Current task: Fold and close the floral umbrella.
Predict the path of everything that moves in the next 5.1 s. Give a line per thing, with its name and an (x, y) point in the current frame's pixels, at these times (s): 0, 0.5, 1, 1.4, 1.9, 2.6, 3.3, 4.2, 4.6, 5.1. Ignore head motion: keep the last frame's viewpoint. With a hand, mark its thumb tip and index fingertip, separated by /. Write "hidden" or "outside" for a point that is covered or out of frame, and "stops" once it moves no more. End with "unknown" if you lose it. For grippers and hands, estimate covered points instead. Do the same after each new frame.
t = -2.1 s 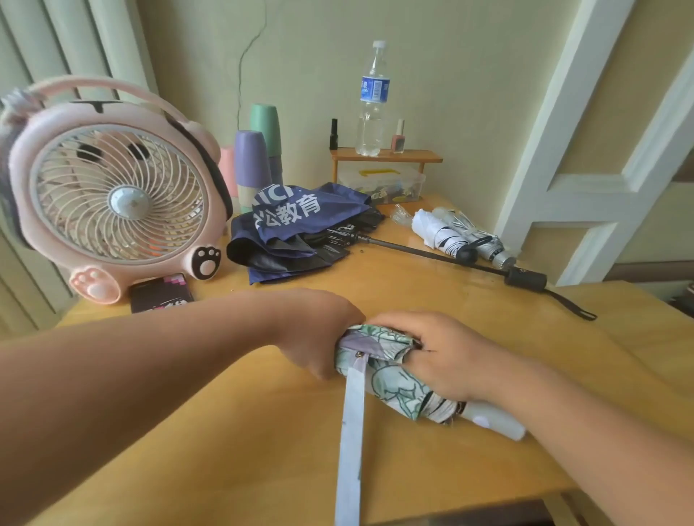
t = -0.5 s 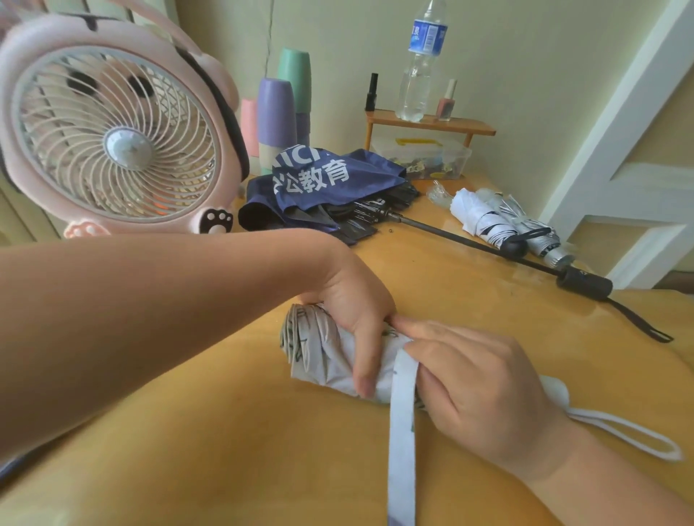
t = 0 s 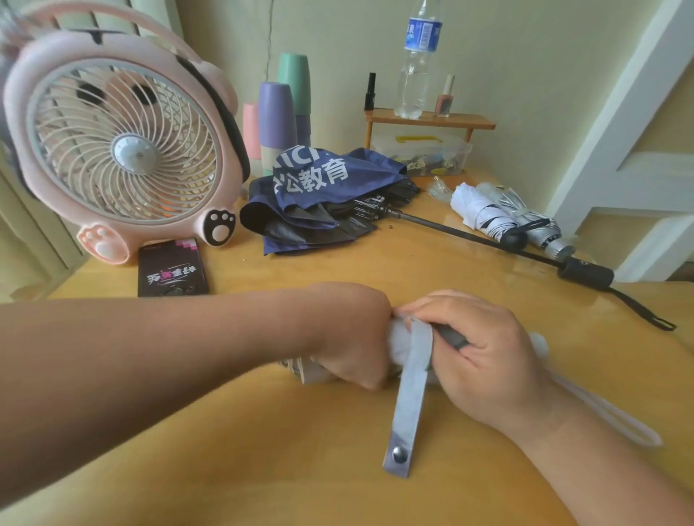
floral folding umbrella: (406, 349) (415, 337) (407, 310) (406, 295) (412, 302) (428, 308) (420, 300) (420, 314) (416, 332) (424, 320)
left hand: (370, 365)/(358, 356) (381, 358)/(389, 311) (389, 307)/(381, 287) (403, 318)/(372, 278) (411, 323)/(388, 279) (418, 290)/(394, 278) (410, 297)/(408, 277) (406, 327)/(400, 294) (402, 339)/(394, 299) (408, 298)/(406, 283)
right hand: (417, 316)/(404, 315) (410, 300)/(406, 310) (395, 257)/(397, 269) (397, 246)/(395, 258) (409, 255)/(400, 264) (404, 254)/(420, 271) (404, 259)/(413, 272) (406, 260)/(434, 284) (411, 288)/(407, 299) (406, 275)/(419, 293)

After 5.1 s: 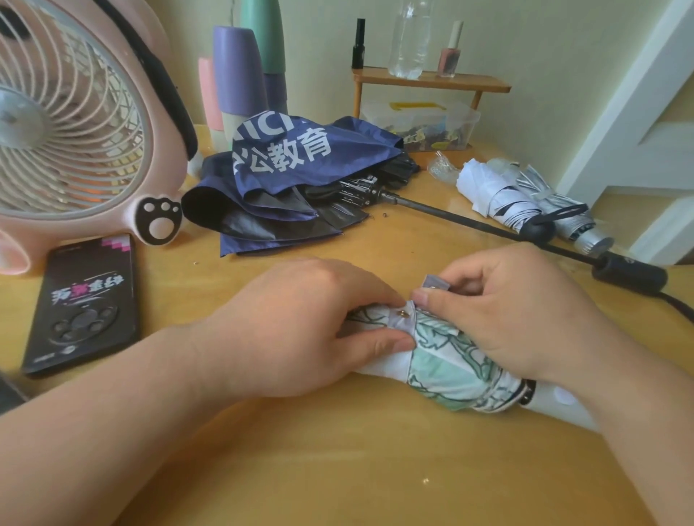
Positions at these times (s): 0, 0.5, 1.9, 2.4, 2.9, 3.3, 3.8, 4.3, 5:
floral folding umbrella: (436, 360) (413, 357) (411, 320) (414, 318) (407, 306) (440, 257) hidden hidden (423, 153)
left hand: (414, 336)/(408, 302) (428, 336)/(404, 315) (412, 314)/(409, 303) (388, 338)/(404, 307) (399, 324)/(409, 303) (363, 252)/(347, 212) (462, 379)/(425, 212) (432, 332)/(396, 259) (409, 202)/(413, 234)
right hand: (409, 291)/(426, 315) (398, 297)/(429, 333) (432, 322)/(449, 338) unknown

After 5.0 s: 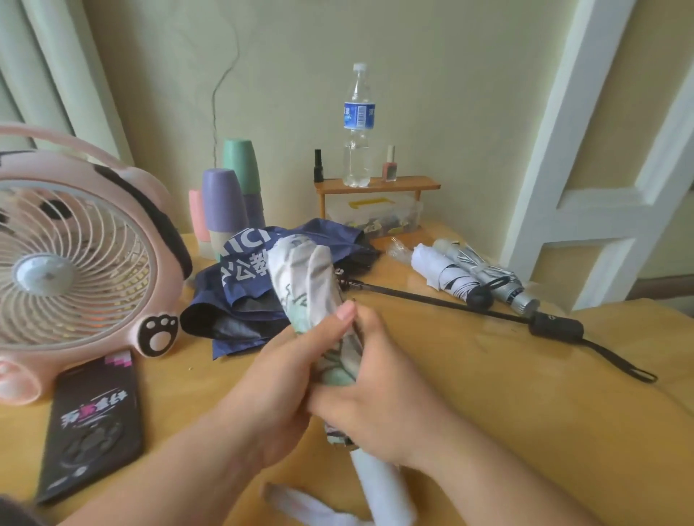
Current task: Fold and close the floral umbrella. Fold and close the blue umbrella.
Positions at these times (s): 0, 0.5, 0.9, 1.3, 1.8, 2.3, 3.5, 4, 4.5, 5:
floral folding umbrella: (329, 338) (297, 273) (388, 238) (399, 247) stops
blue folding umbrella: (260, 284) (260, 284) (260, 284) (260, 284) (270, 279) (208, 284) hidden (619, 129) hidden (628, 435)
left hand: (356, 312)/(368, 329) (305, 239)/(329, 256) (341, 341)/(340, 341) (342, 347)/(341, 356) (352, 356)/(350, 366) (348, 351)/(354, 338) (536, 243)/(544, 217) unknown
right hand: (302, 386)/(328, 315) (346, 352)/(353, 337) (426, 280)/(414, 286) (431, 276)/(430, 270) (428, 316)/(432, 294) (424, 283)/(427, 285) unknown

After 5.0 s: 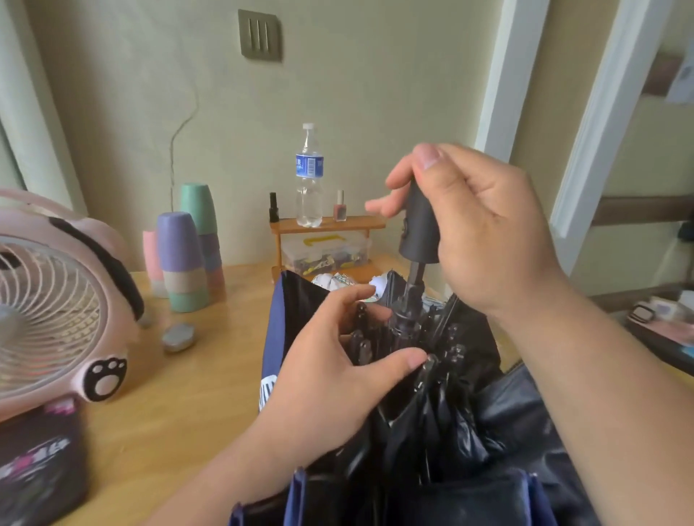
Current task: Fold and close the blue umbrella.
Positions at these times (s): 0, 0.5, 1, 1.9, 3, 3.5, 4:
floral folding umbrella: (336, 283) (336, 283) (336, 283) hidden (366, 307) stops
blue folding umbrella: (428, 423) (418, 451) (395, 473) (309, 357) (312, 401) (308, 412) (311, 405)
left hand: (426, 358)/(386, 297) (410, 346)/(391, 317) (243, 277)/(239, 279) (241, 302)/(222, 320) (247, 354)/(247, 354) (262, 378)/(272, 334) (312, 349)/(323, 313)
right hand: (424, 153)/(390, 190) (382, 221)/(374, 244) (418, 267)/(433, 253) (394, 321)/(383, 329) (391, 336)/(385, 311) (313, 418)/(326, 367) (342, 415)/(330, 336)

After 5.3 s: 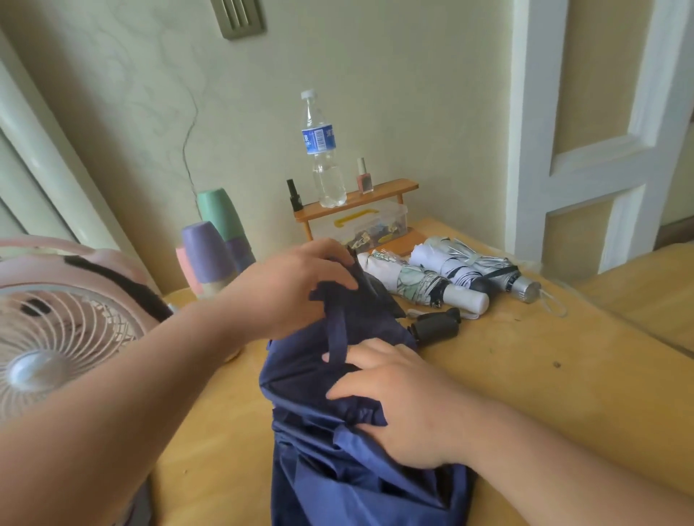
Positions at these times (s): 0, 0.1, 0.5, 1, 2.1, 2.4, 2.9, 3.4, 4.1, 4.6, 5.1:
blue folding umbrella: (342, 396) (337, 382) (362, 393) (356, 383) (349, 340) (324, 243) (343, 337) (343, 396) (316, 364) (311, 374) (332, 382)
left hand: (312, 297)/(360, 280) (315, 252)/(347, 245) (359, 361)/(350, 313) (334, 404)/(342, 345) (316, 400)/(318, 336) (294, 273)/(287, 220) (348, 398)/(316, 334) (342, 499)/(320, 381) (342, 454)/(306, 428) (275, 433)/(277, 411) (354, 371)/(350, 323)
right hand: (344, 420)/(320, 388) (347, 418)/(325, 386) (364, 358)/(365, 345) (378, 392)/(374, 341) (416, 364)/(404, 334) (400, 250)/(399, 240) (400, 355)/(401, 330) (399, 446)/(381, 345) (365, 425)/(378, 321) (340, 396)/(355, 326) (355, 504)/(343, 383)

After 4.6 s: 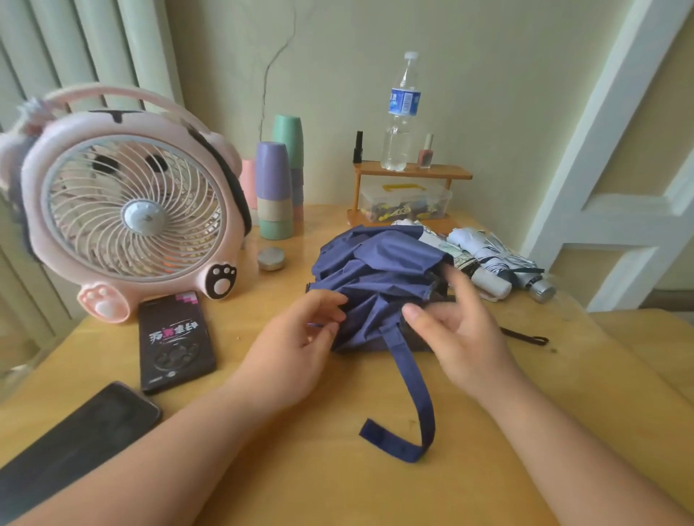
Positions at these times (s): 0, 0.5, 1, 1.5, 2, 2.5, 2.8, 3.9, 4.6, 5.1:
blue folding umbrella: (380, 287) (383, 304) (388, 283) (384, 294) (383, 291) (382, 263) (394, 265) (390, 308) (382, 307) (384, 335)
left hand: (333, 325)/(348, 306) (394, 304)/(395, 268) (357, 313)/(339, 332) (400, 372)/(394, 350) (367, 369)/(369, 345) (362, 282)/(333, 311) (377, 291)/(351, 318) (403, 383)/(400, 377) (403, 357)/(385, 371) (356, 416)/(397, 408)
right hand: (403, 309)/(424, 262) (399, 382)/(407, 300) (435, 342)/(422, 304) (417, 348)/(422, 279) (447, 312)/(449, 275) (403, 296)/(419, 226) (451, 256)/(452, 213) (469, 396)/(484, 361) (413, 423)/(443, 373) (426, 436)/(443, 393)

